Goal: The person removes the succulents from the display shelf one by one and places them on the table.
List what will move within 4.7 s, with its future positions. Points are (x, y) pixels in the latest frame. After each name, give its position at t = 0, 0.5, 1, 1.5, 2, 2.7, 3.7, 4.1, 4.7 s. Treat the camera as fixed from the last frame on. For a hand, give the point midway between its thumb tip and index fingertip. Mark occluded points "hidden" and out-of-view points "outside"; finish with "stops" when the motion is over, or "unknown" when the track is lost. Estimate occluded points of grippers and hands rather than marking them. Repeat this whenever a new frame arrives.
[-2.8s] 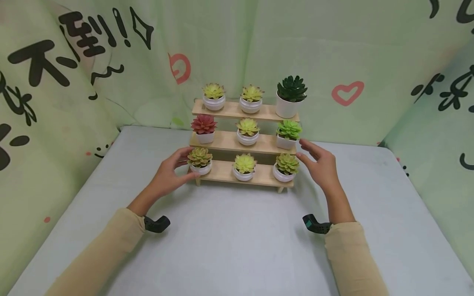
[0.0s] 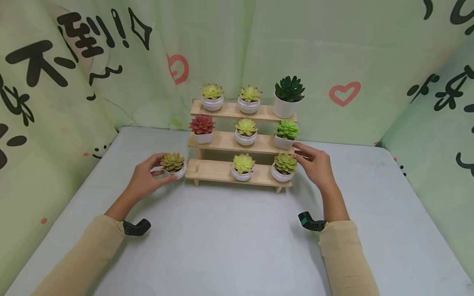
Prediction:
red succulent in white pot: (202, 128) (202, 128) (202, 128) (202, 128) (202, 128) (202, 128) (203, 129) (204, 138) (204, 163)
left hand: (181, 165) (180, 167) (179, 170) (182, 163) (187, 153) (198, 134) (208, 127) (209, 136) (212, 160)

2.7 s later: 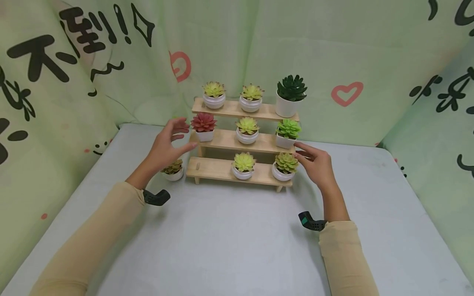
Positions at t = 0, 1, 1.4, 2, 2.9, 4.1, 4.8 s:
red succulent in white pot: (204, 127) (204, 127) (205, 136) (205, 161) (209, 190) (208, 197) (208, 197)
left hand: (199, 132) (209, 126) (210, 134) (213, 158) (216, 189) (213, 193) (212, 173)

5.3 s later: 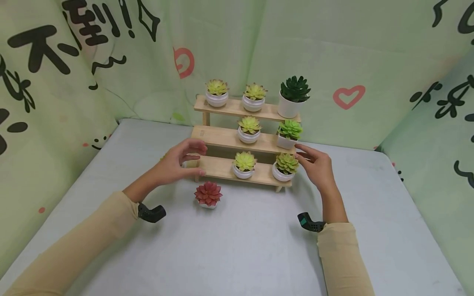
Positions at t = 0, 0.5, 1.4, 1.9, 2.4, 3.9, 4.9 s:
left hand: (213, 158) (211, 144) (210, 127) (208, 120) (209, 113) (217, 96) (221, 92)

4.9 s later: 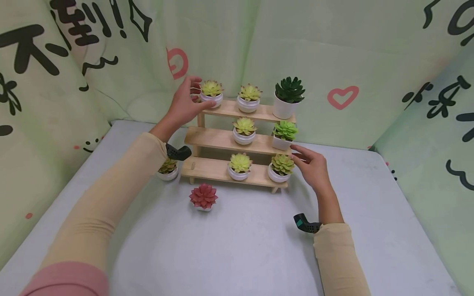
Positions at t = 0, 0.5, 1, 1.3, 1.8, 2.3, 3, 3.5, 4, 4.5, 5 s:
yellow-green succulent in round white pot: (212, 94) (212, 94) (212, 93) (211, 93) (210, 94) (207, 97) (205, 100) (203, 104) (201, 111) (198, 119) (193, 126)
left hand: (216, 92) (218, 92) (219, 92) (220, 92) (218, 93) (215, 95) (213, 100) (212, 104) (210, 111) (207, 119) (202, 125)

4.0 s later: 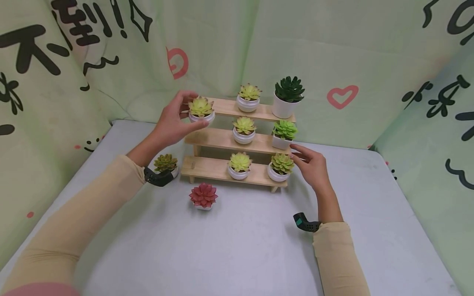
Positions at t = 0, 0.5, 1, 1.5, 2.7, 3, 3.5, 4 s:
yellow-green succulent in round white pot: (201, 111) (198, 119) (193, 125) (189, 132) (178, 157) (175, 165) (173, 175) (172, 188)
left hand: (210, 110) (207, 118) (203, 125) (198, 130) (188, 154) (186, 162) (184, 172) (184, 184)

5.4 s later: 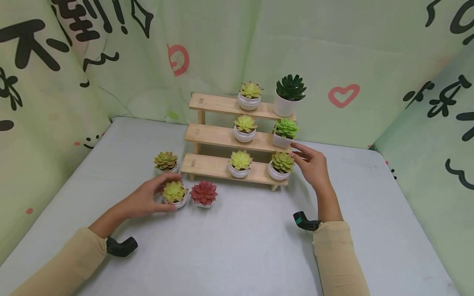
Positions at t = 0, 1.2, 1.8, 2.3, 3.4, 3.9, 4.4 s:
left hand: (187, 192) (199, 169) (212, 153) (218, 146) (233, 131) (241, 127) (247, 126)

